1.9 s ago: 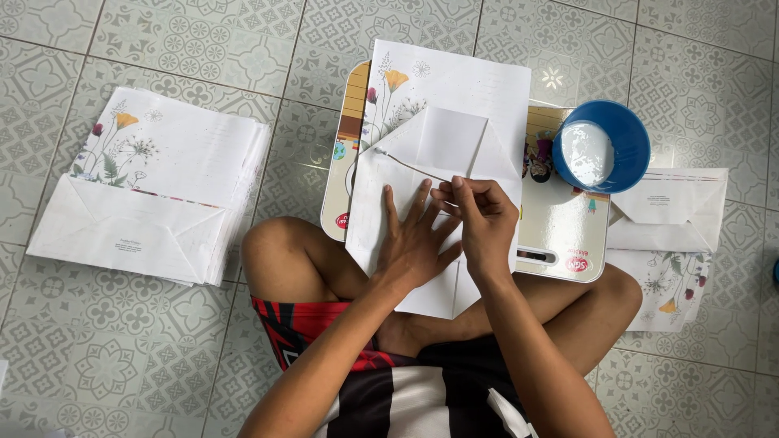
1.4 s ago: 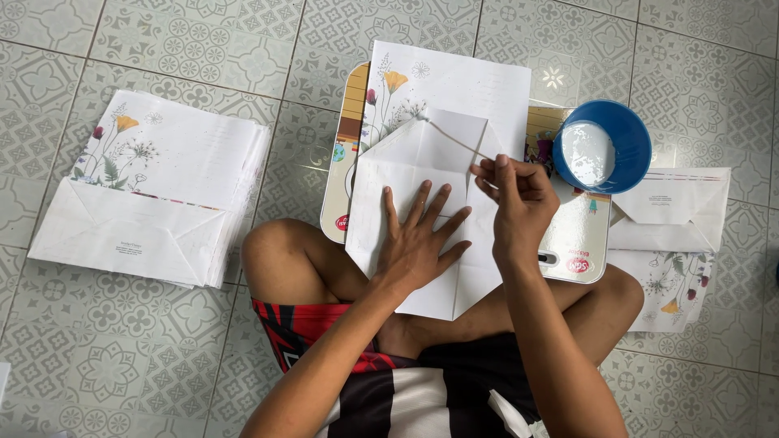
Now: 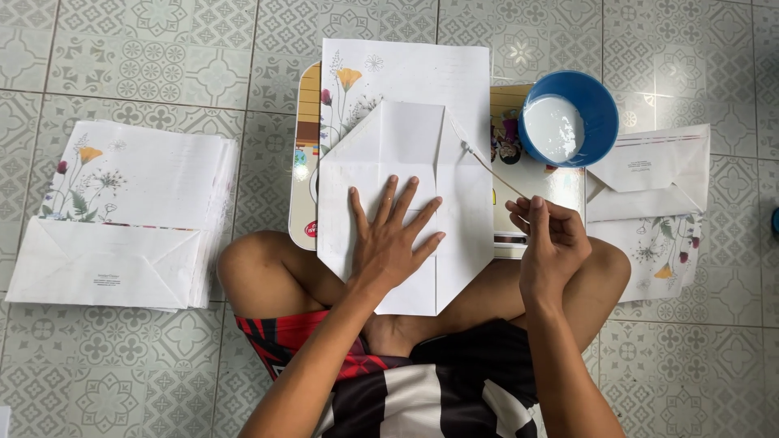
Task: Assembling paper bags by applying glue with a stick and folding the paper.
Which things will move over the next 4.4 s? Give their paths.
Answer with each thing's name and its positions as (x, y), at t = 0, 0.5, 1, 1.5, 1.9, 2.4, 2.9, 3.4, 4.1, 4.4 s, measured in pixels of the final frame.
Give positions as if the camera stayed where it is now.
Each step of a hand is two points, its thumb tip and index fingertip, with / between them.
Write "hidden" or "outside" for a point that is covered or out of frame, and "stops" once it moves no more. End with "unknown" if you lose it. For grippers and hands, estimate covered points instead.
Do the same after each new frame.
white floral paper bag: (405, 164) (400, 143) (399, 138) (398, 140) (397, 140) (398, 141) (399, 140) (401, 142) (396, 140) (402, 146)
thin glue stick: (497, 175) (476, 124) (495, 148) (478, 132) (512, 166) (479, 135) (467, 105) (484, 166) (459, 207) (452, 193)
left hand: (443, 237)/(439, 201) (438, 212)/(434, 178) (436, 207)/(432, 174) (436, 208)/(430, 175) (435, 207)/(430, 175) (435, 207)/(431, 174) (435, 206)/(431, 174) (424, 175)/(420, 157) (381, 10)/(392, 60) (383, 70)/(396, 103)
right hand: (539, 199)/(534, 202) (523, 152)/(518, 154) (538, 169)/(533, 174) (524, 156)/(519, 158) (550, 188)/(546, 193) (519, 152)/(516, 156) (507, 124)/(504, 126) (535, 202)/(528, 203) (504, 249)/(487, 243) (498, 232)/(484, 230)

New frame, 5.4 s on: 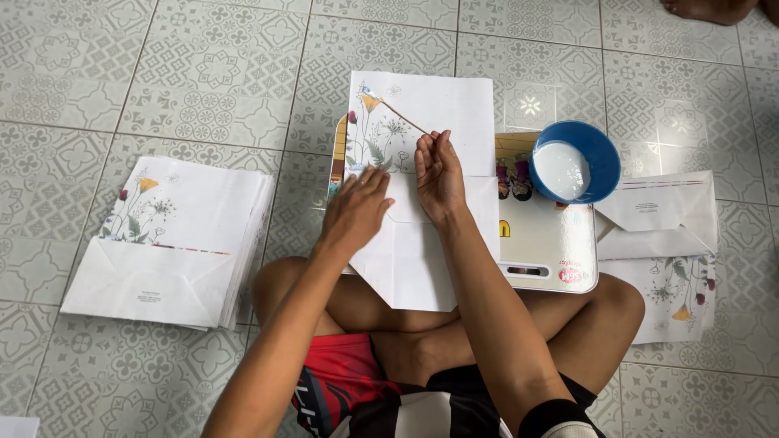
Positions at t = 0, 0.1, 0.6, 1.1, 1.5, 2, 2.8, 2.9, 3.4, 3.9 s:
white floral paper bag: (416, 183) (417, 181) (417, 180) (418, 178) (416, 154) (412, 146) stops
thin glue stick: (399, 114) (403, 108) (426, 110) (437, 110) (452, 171) (500, 258) (511, 247) (517, 242) (488, 269) (507, 248)
left hand: (392, 198)/(390, 176) (390, 196)/(384, 173) (395, 199)/(381, 173) (399, 202)/(381, 171) (396, 182)/(406, 161) (452, 221)/(449, 179) stops
right hand: (449, 131)/(437, 135) (453, 128)/(441, 132) (480, 129)/(464, 133) (489, 126)/(476, 131) (521, 182)/(504, 185) (571, 272)/(559, 278) (564, 259)/(558, 264) (567, 257)/(562, 262) (533, 275)/(532, 278) (557, 244)/(555, 248)

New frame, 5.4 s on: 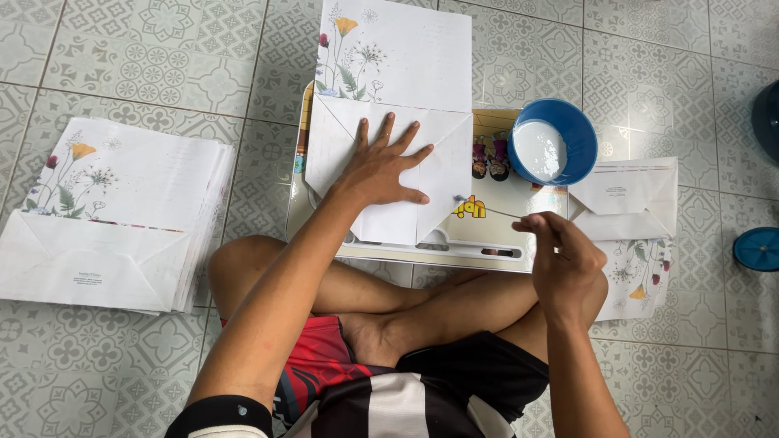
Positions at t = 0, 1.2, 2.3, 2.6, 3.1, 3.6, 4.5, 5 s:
thin glue stick: (492, 211) (492, 217) (348, 187) (365, 204) (341, 177) (369, 203) (343, 219) (363, 239)
left hand: (428, 199)/(432, 147) (356, 186)/(360, 135) (341, 174)/(338, 114) (343, 173)/(334, 108) (340, 174)/(340, 109) (334, 169)/(338, 111) stops
right hand: (539, 215)/(532, 217) (553, 230)/(544, 231) (372, 165)/(374, 169) (384, 172)/(381, 174) (359, 153)/(357, 154) (412, 201)/(404, 202) (377, 250)/(367, 251) (400, 281)/(391, 278)

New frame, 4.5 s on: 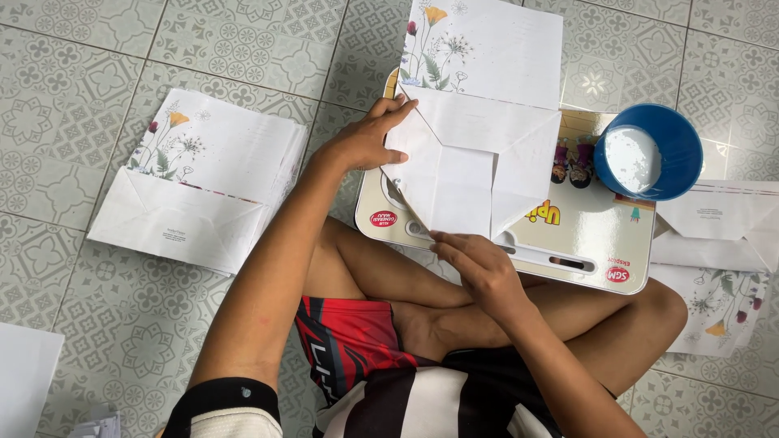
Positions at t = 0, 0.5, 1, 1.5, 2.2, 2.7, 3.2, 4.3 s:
thin glue stick: (414, 212) (430, 234) (428, 233) (407, 209) (461, 257) (470, 248) (461, 254) (435, 256)
left hand: (403, 160)/(412, 106) (402, 160)/(412, 106) (403, 159)/(412, 106) (401, 160)/(411, 109) (394, 161)/(410, 102) (398, 156)/(408, 97) (435, 172)/(421, 90) (434, 172)/(417, 87)
right hand: (445, 247)/(434, 247) (464, 281)/(454, 277) (456, 283)/(446, 278) (428, 246)/(419, 245) (496, 309)/(487, 308) (502, 290)/(504, 279) (491, 296)/(492, 282) (444, 313)/(450, 287)

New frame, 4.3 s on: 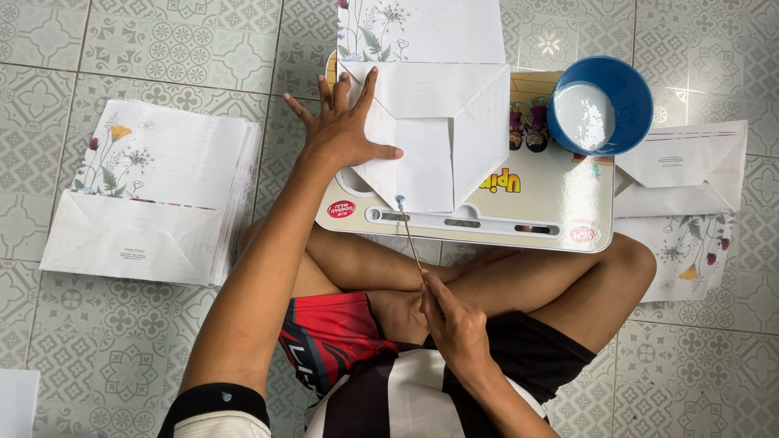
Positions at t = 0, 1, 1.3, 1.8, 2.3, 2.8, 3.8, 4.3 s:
white floral paper bag: (422, 83) (423, 80) (422, 82) (421, 82) (418, 72) outside stops
thin glue stick: (410, 238) (420, 236) (446, 238) (426, 235) (454, 227) (529, 197) (623, 135) (606, 131)
left hand: (401, 154)/(372, 69) (402, 153)/(372, 71) (401, 154)/(370, 72) (401, 154)/(372, 72) (398, 147)/(365, 69) (375, 183)/(360, 92) (416, 85)/(410, 39) (417, 82)/(412, 36)
right hand: (426, 294)/(429, 267) (437, 290)/(444, 263) (457, 305)/(462, 270) (441, 289)/(441, 264) (469, 283)/(471, 257) (585, 243)/(581, 217) (676, 158)/(669, 144) (662, 151)/(656, 136)

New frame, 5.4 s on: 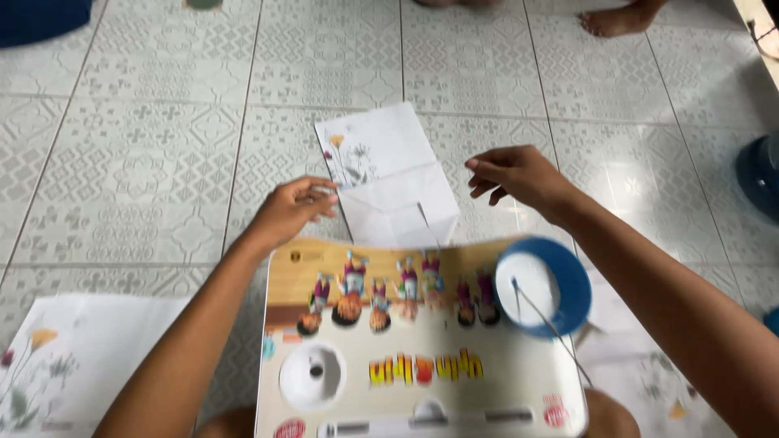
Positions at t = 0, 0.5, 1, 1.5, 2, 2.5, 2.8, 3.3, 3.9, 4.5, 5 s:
white floral paper bag: (387, 178) (387, 178) (380, 174) (380, 174) (373, 147) (372, 191) (382, 304) (390, 337) (384, 348) (381, 335) (380, 329)
left hand: (334, 203)/(335, 188) (326, 174)/(324, 170) (345, 196)/(333, 196) (334, 210)/(319, 191) (317, 179)/(299, 153) (270, 233)/(246, 187) (276, 363)/(254, 317) (293, 399)/(287, 363) outside/(315, 412) (325, 428)/(311, 390) (367, 413)/(383, 391)
right hand: (472, 165)/(474, 166) (443, 137)/(444, 137) (432, 192)/(436, 185) (435, 184)/(435, 175) (428, 145)/(425, 135) (462, 205)/(460, 185) (473, 335)/(472, 306) (470, 387)/(461, 361) outside/(464, 406) (446, 424)/(462, 383) (430, 421)/(388, 411)

